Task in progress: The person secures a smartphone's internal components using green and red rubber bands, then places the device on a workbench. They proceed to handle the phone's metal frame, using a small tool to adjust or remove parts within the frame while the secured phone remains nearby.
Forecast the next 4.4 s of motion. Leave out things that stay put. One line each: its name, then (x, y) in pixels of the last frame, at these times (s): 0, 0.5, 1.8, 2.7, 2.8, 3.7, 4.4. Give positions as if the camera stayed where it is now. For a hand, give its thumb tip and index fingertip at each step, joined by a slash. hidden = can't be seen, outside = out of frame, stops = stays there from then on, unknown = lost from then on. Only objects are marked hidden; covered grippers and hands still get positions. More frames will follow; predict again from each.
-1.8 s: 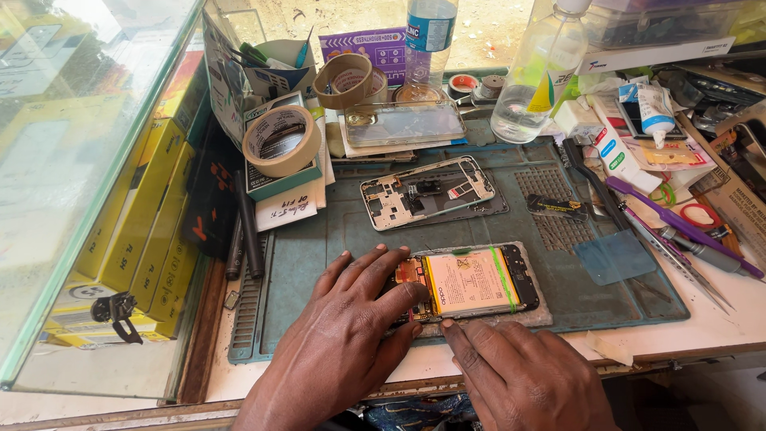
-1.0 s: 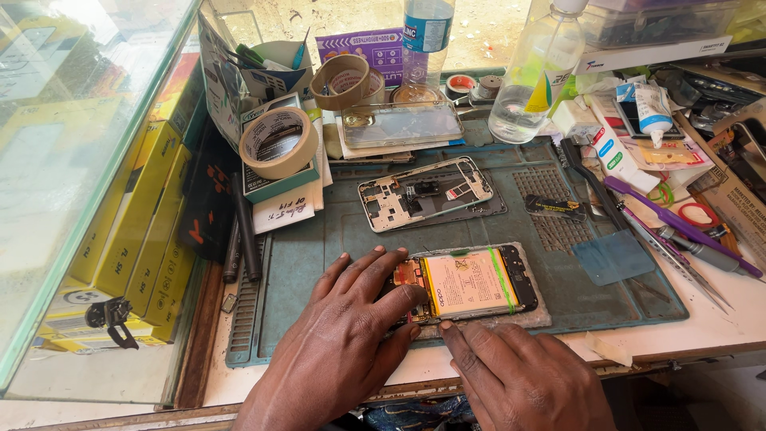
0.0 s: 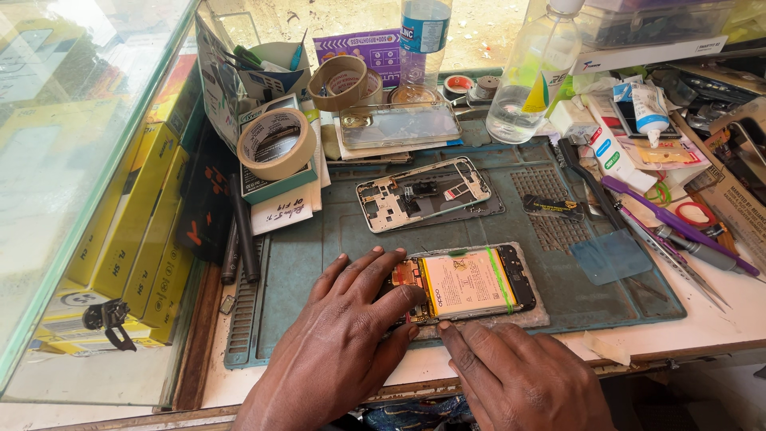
Oppo smartphone with rubber bands: (460, 283) (460, 283) (462, 288) (457, 284) (455, 283) (493, 224) (490, 262)
bubble wrap sheet: (482, 322) (482, 322) (482, 322) (482, 322) (482, 322) (464, 302) (471, 318)
left hand: (407, 327)/(412, 292) (409, 329)/(413, 290) (418, 334)/(395, 238) (411, 337)/(386, 231) (411, 336)/(378, 225) (402, 332)/(387, 250) (424, 314)/(388, 222)
right hand: (466, 375)/(454, 330) (462, 374)/(452, 330) (495, 331)/(461, 252) (500, 324)/(453, 239) (499, 325)/(455, 242) (550, 209)/(491, 230) (545, 226)/(487, 255)

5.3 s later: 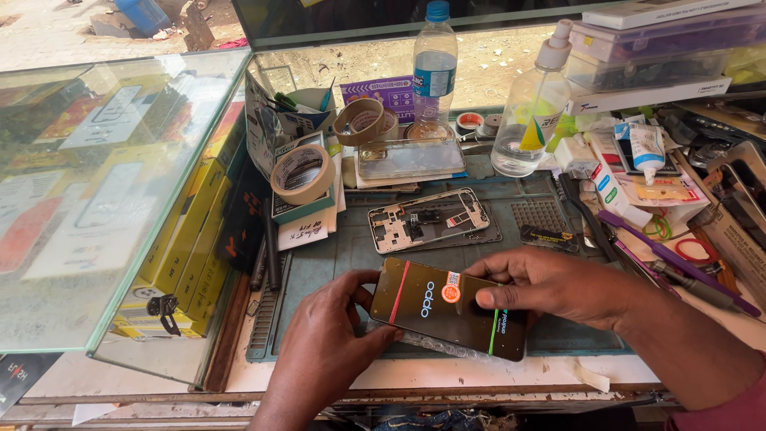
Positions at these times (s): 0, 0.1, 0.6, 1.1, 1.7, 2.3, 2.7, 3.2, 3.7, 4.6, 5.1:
Oppo smartphone with rubber bands: (450, 309) (449, 311) (446, 303) (450, 299) (450, 288) stops
phone metal frame: (429, 220) (429, 220) (429, 220) (429, 220) (429, 220) (424, 213) (428, 205) (430, 193) (419, 163) (410, 157) (409, 157)
left hand: (400, 334)/(377, 275) (402, 335)/(379, 278) (402, 338)/(374, 286) (405, 335)/(375, 286) (382, 266)/(364, 220) (408, 240)/(393, 194) (409, 249)/(407, 184) (412, 231)/(400, 169) (405, 207)/(381, 148) (401, 197)/(370, 140) (402, 194)/(371, 139)
right hand: (479, 296)/(455, 292) (478, 309)/(454, 294) (466, 354)/(453, 250) (480, 342)/(460, 245) (497, 248)/(484, 205) (488, 234)/(483, 218) (489, 223)/(484, 212) (495, 211)/(489, 199) (491, 224)/(499, 190) (484, 251)/(469, 187) (479, 253)/(460, 186)

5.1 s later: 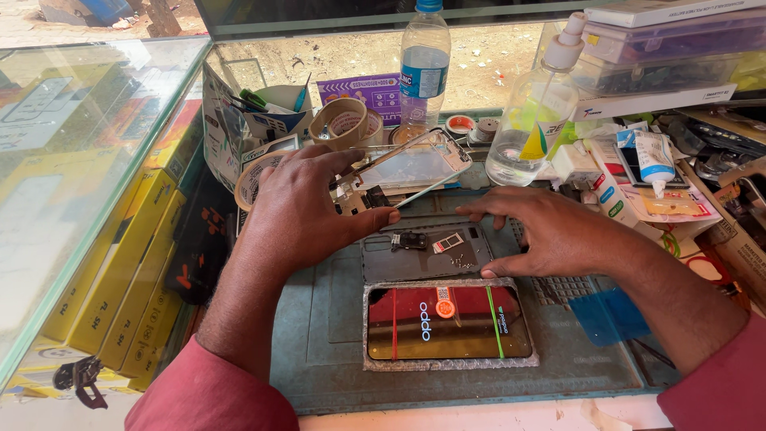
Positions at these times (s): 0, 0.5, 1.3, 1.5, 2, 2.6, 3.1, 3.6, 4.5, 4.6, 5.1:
phone metal frame: (401, 176) (402, 176) (398, 171) (413, 189) (453, 239) (457, 228) (453, 225) (477, 194) (492, 190) (493, 192) (474, 190)
grey phone back cover with small parts: (426, 253) (419, 244) (415, 234) (452, 237) stops
left hand: (393, 221)/(356, 154) (391, 220)/(352, 157) (388, 215)/(350, 157) (400, 234)/(368, 165) (422, 283)/(421, 185) (411, 275)/(412, 184) (421, 266)/(411, 175) (430, 270)/(453, 144) (433, 255)/(460, 149) (434, 252)/(457, 150) (428, 249)/(421, 139)
right hand: (480, 284)/(457, 206) (474, 269)/(455, 187) (470, 258)/(456, 191) (474, 257)/(487, 203) (493, 213)/(477, 208) (508, 194)/(493, 203) (492, 261)/(486, 222) (495, 255)/(494, 244) (487, 250)/(475, 237) (487, 253)/(473, 240) (636, 150)/(642, 150)

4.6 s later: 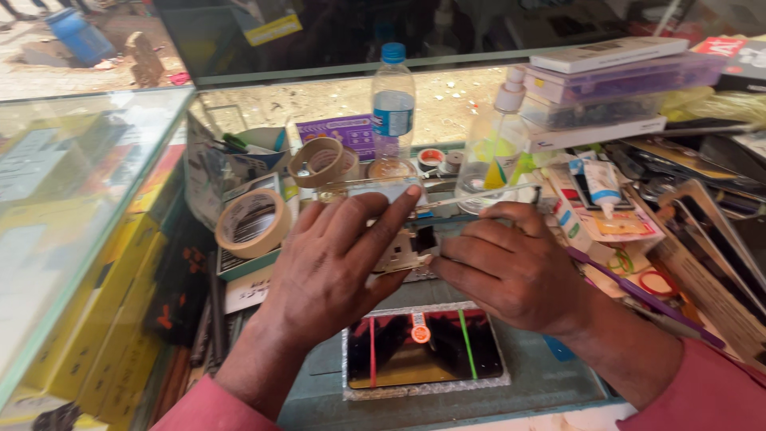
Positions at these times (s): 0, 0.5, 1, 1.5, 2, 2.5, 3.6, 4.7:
phone metal frame: (450, 221) (435, 220) (425, 241) (423, 243) (424, 245) (428, 258) (396, 216) (398, 266)
black cleaning brush: hidden (563, 251) (563, 251) (565, 233) (567, 227) (571, 275) (546, 279) (546, 279)
left hand: (403, 278)/(414, 188) (398, 276)/(385, 178) (393, 296)/(377, 212) (392, 298)/(376, 214) (392, 299)/(378, 214) (389, 312)/(383, 228) (374, 278)/(344, 196) (368, 312)/(372, 231)
right hand: (451, 276)/(437, 265) (561, 183)/(569, 182) (565, 242)/(592, 232) (575, 258)/(599, 259) (574, 248)/(600, 246) (551, 257)/(579, 250) (461, 417)/(429, 314) (470, 276)/(496, 259)

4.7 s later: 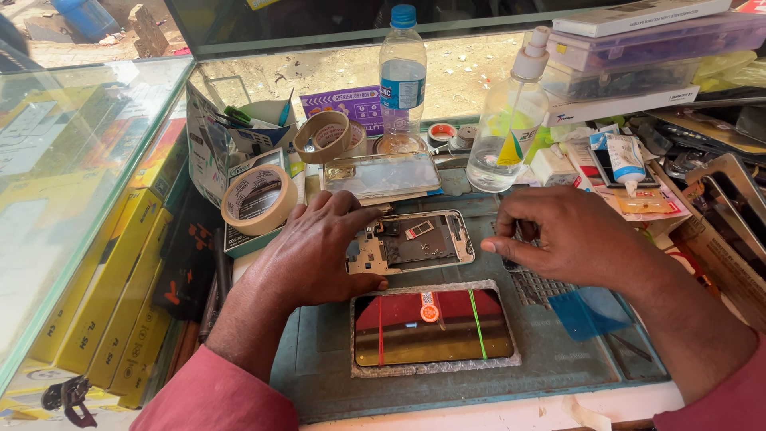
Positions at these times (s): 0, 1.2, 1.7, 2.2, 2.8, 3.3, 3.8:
teal box with paper cards: (250, 241) (250, 241) (250, 241) (250, 241) (250, 241) (250, 241) (276, 225)
clear phone case on flat packets: (379, 176) (379, 173) (380, 175) (380, 166) (374, 157) (368, 167) (381, 161)
left hand: (378, 288)/(382, 207) (336, 188)/(334, 189) (344, 202)/(340, 189) (351, 190)/(342, 187) (332, 163)/(325, 159) (336, 185)/(327, 179) (299, 221)/(280, 164)
right hand: (484, 252)/(510, 235) (480, 216)/(498, 197) (471, 218)/(480, 209) (472, 220)/(479, 211) (475, 198)/(478, 189) (409, 187)/(409, 167) (428, 179)/(431, 157)

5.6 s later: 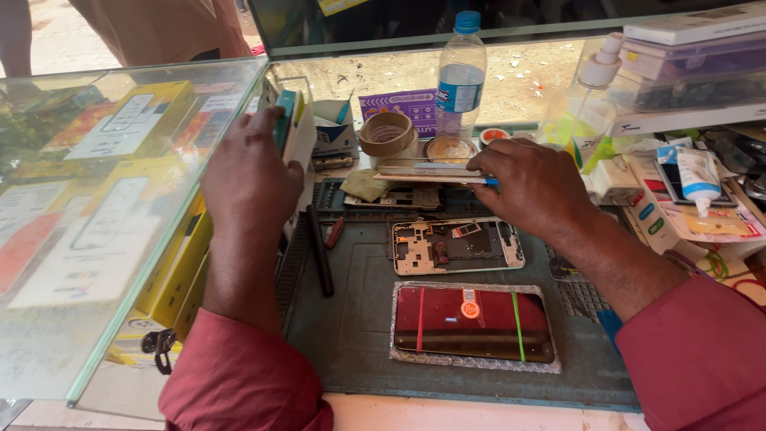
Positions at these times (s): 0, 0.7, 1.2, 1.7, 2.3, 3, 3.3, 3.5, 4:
teal box with paper cards: (292, 129) (297, 118) (290, 113) (277, 111) (274, 113) (272, 119) (279, 122) (291, 131) (321, 152)
left hand: (292, 167)/(277, 112) (295, 161)/(282, 99) (282, 153)/(279, 103) (272, 148)/(272, 100) (270, 151)/(272, 101) (272, 151)/(277, 109) (278, 158)/(278, 112) (288, 160)/(283, 114) (336, 197)/(306, 129)
right hand: (477, 192)/(479, 168) (468, 211)/(472, 180) (329, 237)/(304, 234) (340, 231)/(314, 237) (321, 225)/(318, 224) (319, 241)/(316, 234) (319, 247)/(317, 238) (359, 230)/(361, 218) (473, 230)/(473, 232)

